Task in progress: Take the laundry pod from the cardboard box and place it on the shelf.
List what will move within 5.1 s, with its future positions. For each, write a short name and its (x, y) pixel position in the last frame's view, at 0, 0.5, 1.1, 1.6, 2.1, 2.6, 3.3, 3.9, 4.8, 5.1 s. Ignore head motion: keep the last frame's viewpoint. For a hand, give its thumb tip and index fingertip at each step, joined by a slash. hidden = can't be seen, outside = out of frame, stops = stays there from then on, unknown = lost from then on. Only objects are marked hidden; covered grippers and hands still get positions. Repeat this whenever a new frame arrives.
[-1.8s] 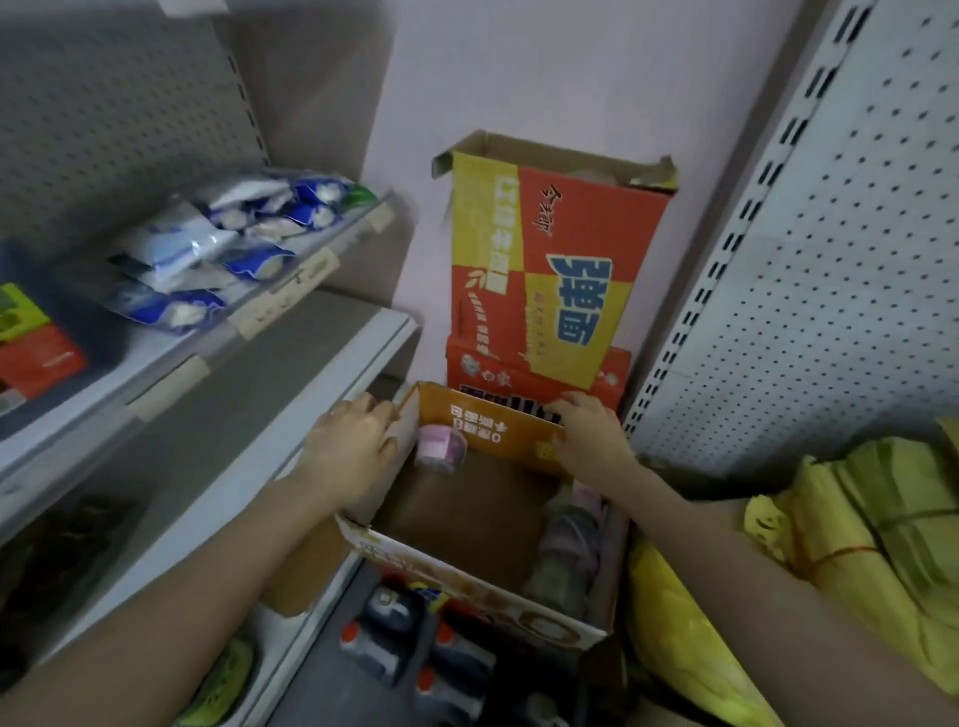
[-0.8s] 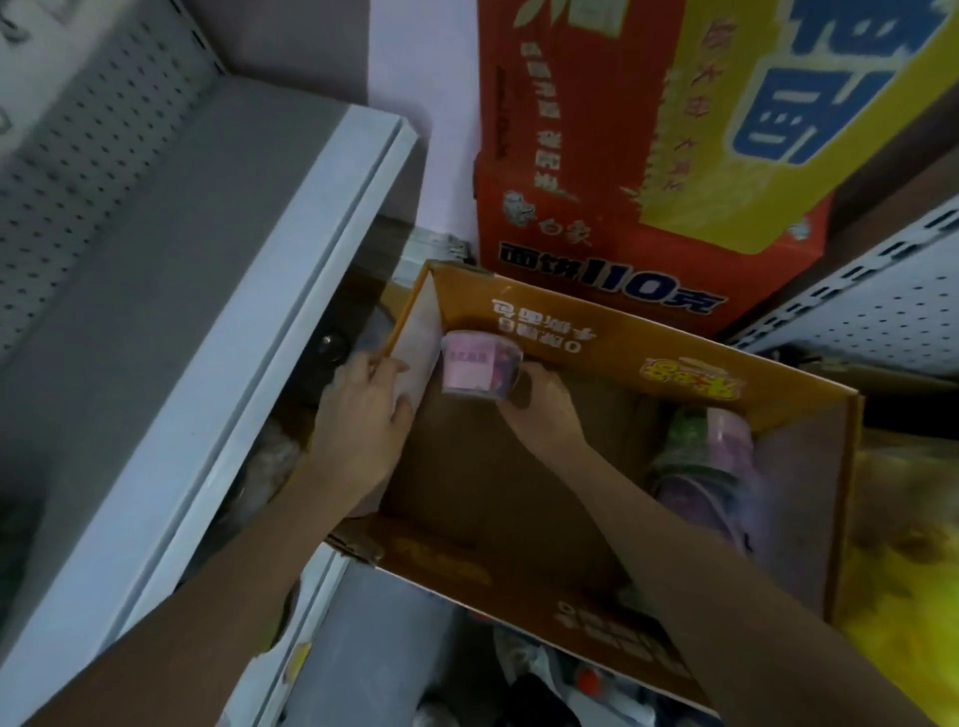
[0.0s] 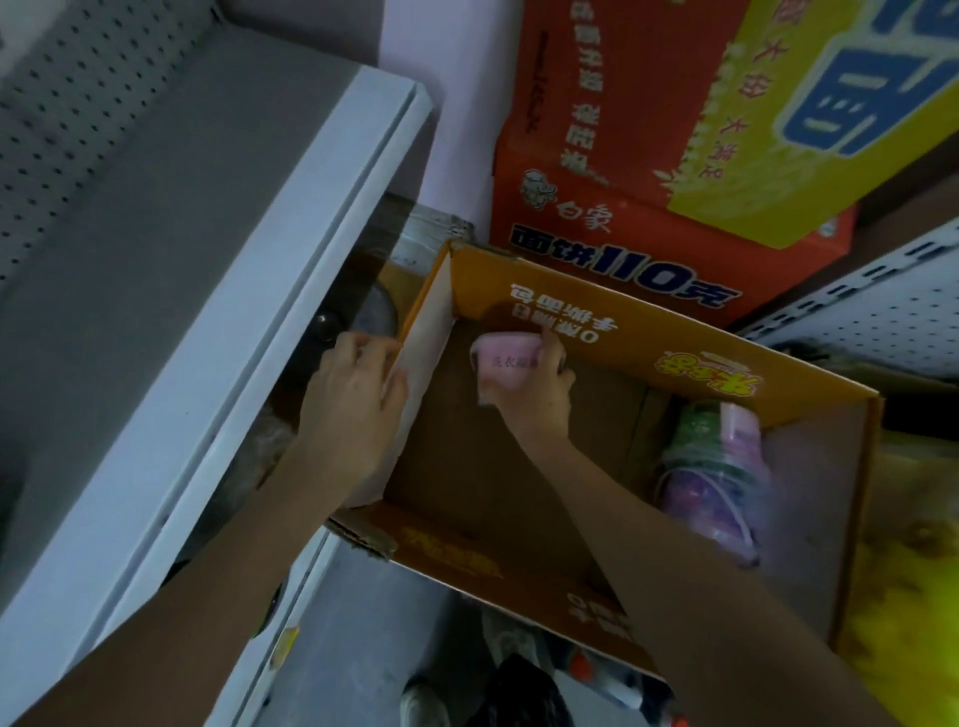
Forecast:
pink laundry pod tub: (508, 366) (736, 423) outside outside (903, 478) (723, 433) (685, 429) (674, 444) (676, 462) (712, 449)
green laundry pod tub with pink label: (692, 583) (692, 583) (692, 583) (698, 582) (627, 536) (542, 455) (533, 505) (550, 502) (554, 465) (552, 429)
left hand: (399, 368)/(395, 344) (582, 459)/(585, 429) (698, 571)/(678, 533) (739, 594)/(673, 502) (663, 548)/(615, 481) (530, 476)/(509, 414) (548, 508)/(521, 429) (551, 535)/(528, 468) (568, 509)/(547, 462) (573, 458)/(535, 414)
right hand: (480, 379)/(547, 326) (707, 448)/(815, 385) (929, 536)/outside (930, 541)/outside (867, 510)/outside (691, 461)/(800, 382) (661, 450)/(749, 378) (650, 466)/(737, 394) (649, 479)/(734, 411) (679, 473)/(777, 393)

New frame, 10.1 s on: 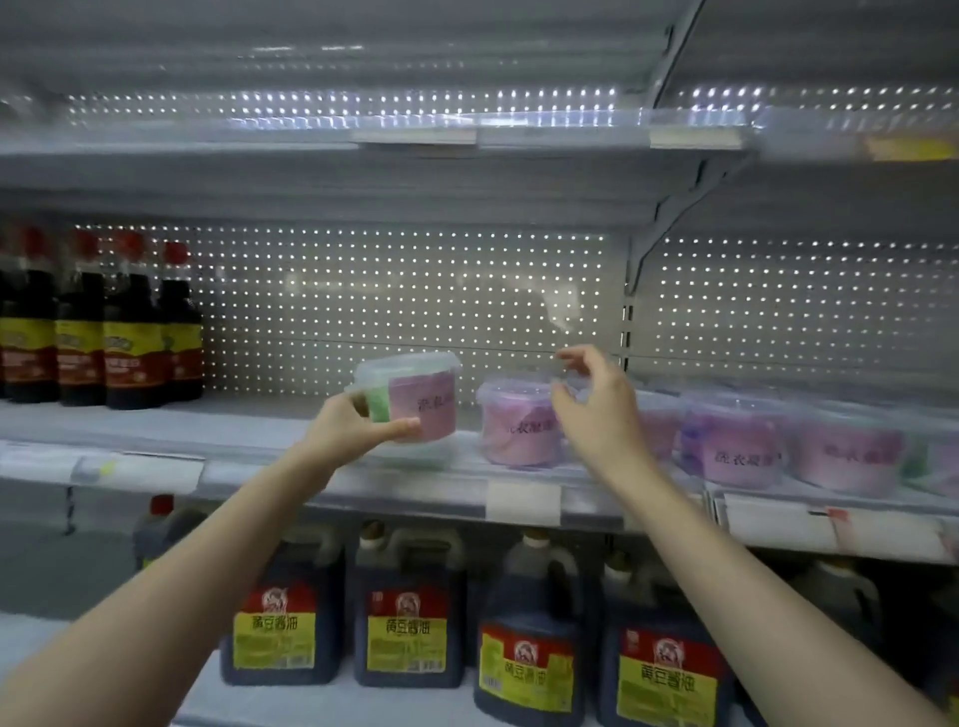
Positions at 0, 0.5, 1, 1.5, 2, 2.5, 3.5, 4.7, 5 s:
green laundry pod tub with pink label: (409, 397) (424, 412) (439, 405) (461, 394) (464, 390) (453, 381) hidden hidden hidden
left hand: (420, 424)/(408, 407) (399, 403)/(382, 402) (436, 404)/(426, 371) (462, 384)/(455, 361) (462, 390)/(457, 355) (456, 398)/(452, 367) outside unknown
right hand: (553, 381)/(552, 352) (514, 366)/(511, 345) (533, 349)/(513, 335) (541, 347)/(523, 338) (516, 362)/(514, 354) (507, 376)/(515, 392) outside unknown

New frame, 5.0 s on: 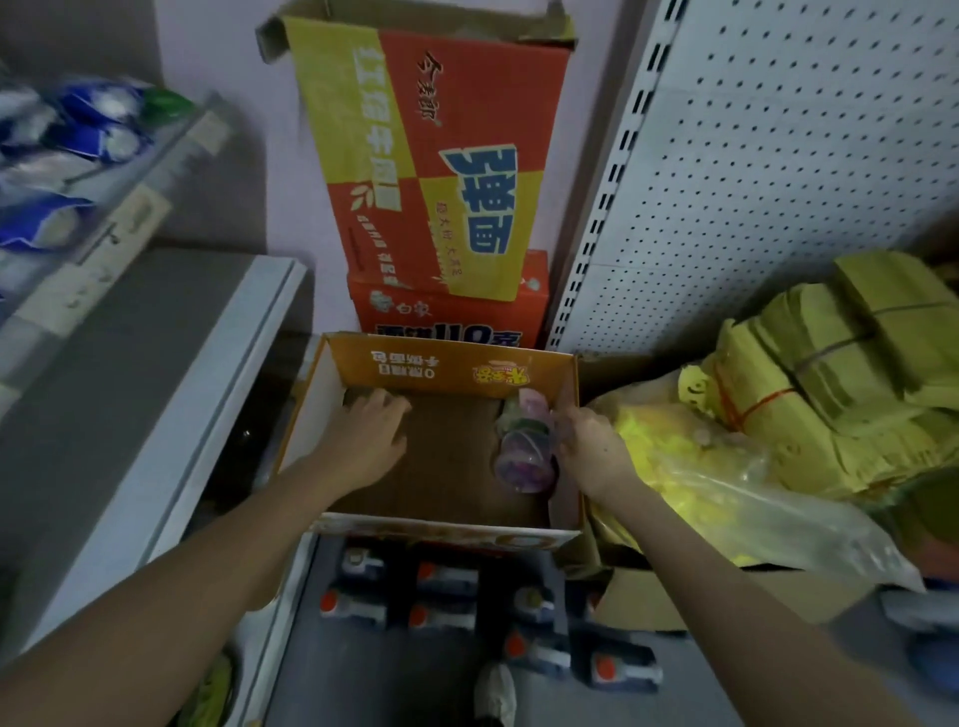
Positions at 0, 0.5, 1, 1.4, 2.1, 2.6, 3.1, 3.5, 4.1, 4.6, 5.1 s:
purple laundry pod tub with pink label: (524, 457) (524, 457) (523, 459) (513, 463) (560, 376) (592, 377) (584, 378) (552, 342) (331, 280) hidden hidden
green laundry pod tub with pink label: (526, 412) (526, 412) (526, 412) (526, 412) (526, 412) (528, 420) (505, 424) (463, 359) (73, 419) hidden hidden
left hand: (412, 428)/(413, 399) (441, 426)/(446, 405) (450, 435)/(456, 416) (434, 431)/(437, 411) (478, 409)/(489, 393) (522, 416)/(552, 401) (500, 446)/(510, 401) (476, 389)/(446, 343) (187, 422)/(24, 396) unknown
right hand: (562, 440)/(554, 425) (521, 456)/(517, 425) (534, 458)/(503, 438) (529, 464)/(498, 433) (537, 405)/(581, 367) (564, 398)/(612, 376) (556, 401)/(606, 377) (522, 369)/(577, 336) (299, 372)/(356, 239) unknown

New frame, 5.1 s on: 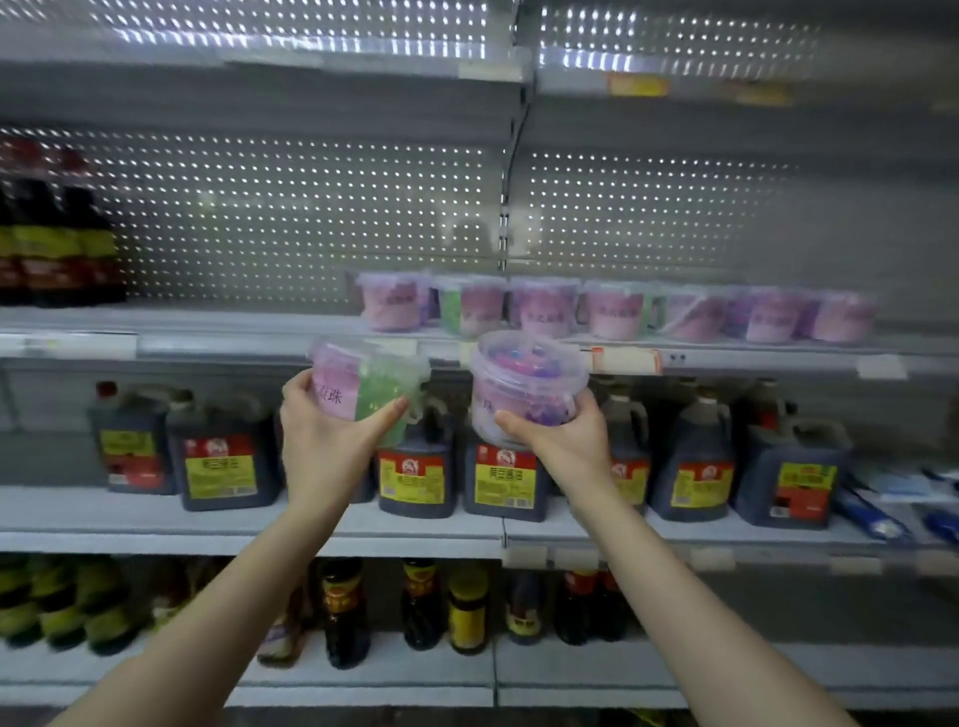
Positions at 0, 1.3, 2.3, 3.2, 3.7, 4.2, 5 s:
purple laundry pod tub with pink label: (526, 387) (266, 268) (292, 284) (296, 282) (232, 267) (232, 267) hidden
green laundry pod tub with pink label: (367, 385) (160, 255) (187, 251) (199, 249) (221, 254) (269, 280) (296, 295)
left hand: (406, 397)/(318, 368) (197, 263)/(129, 246) (212, 256)/(168, 239) (221, 254)/(176, 236) (235, 253)/(207, 241) (241, 282)/(248, 259) (285, 304)/(291, 287)
right hand: (498, 422)/(539, 381) (263, 288)/(324, 269) (337, 290)/(339, 274) (330, 290)/(339, 279) (258, 253)/(268, 239) (265, 261)/(312, 254) (292, 280)/(313, 265)

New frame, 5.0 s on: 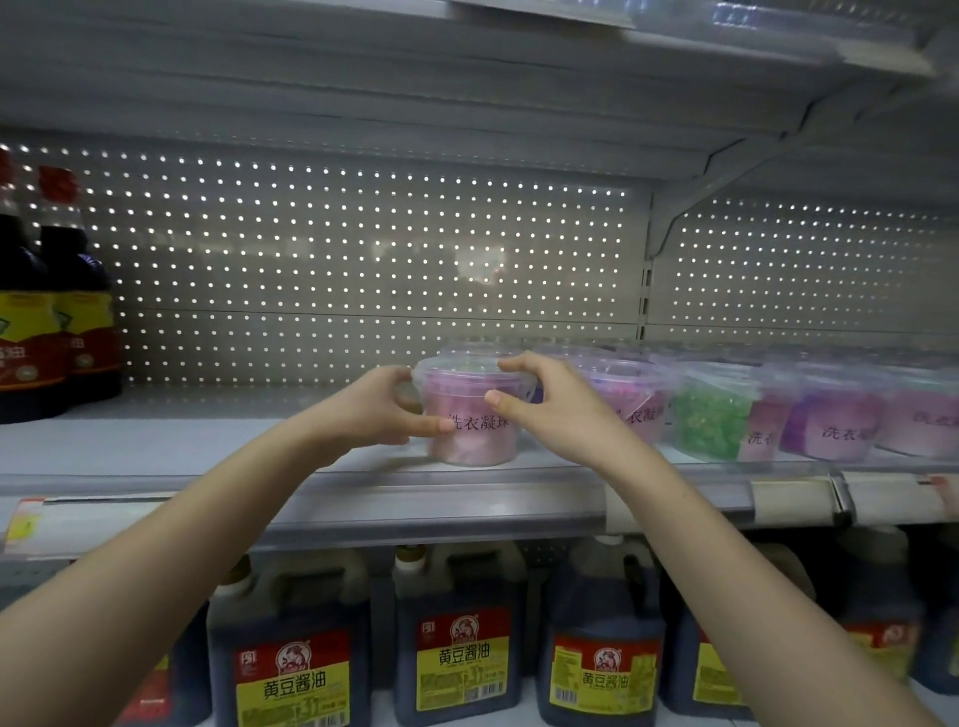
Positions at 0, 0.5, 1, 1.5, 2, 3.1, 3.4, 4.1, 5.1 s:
green laundry pod tub with pink label: (474, 408) (497, 407) (502, 408) (510, 409) stops
green laundry pod tub with pink label: (730, 411) (730, 411) (730, 411) (730, 411) (738, 413) (785, 373) (765, 403) (740, 405) (737, 385)
left hand: (458, 425)/(452, 391) (486, 429)/(472, 390) (488, 428)/(459, 367) (483, 399)/(473, 353) (650, 431)/(639, 383) (725, 388)/(727, 331) (681, 391)/(669, 353) (670, 396)/(665, 364) (827, 422)/(836, 380)
right hand: (485, 388)/(495, 356) (517, 392)/(514, 354) (539, 403)/(544, 355) (644, 436)/(638, 397) (791, 425)/(790, 378) (830, 365)/(832, 340) (796, 396)/(794, 373) (737, 373)/(738, 351) (951, 423)/outside

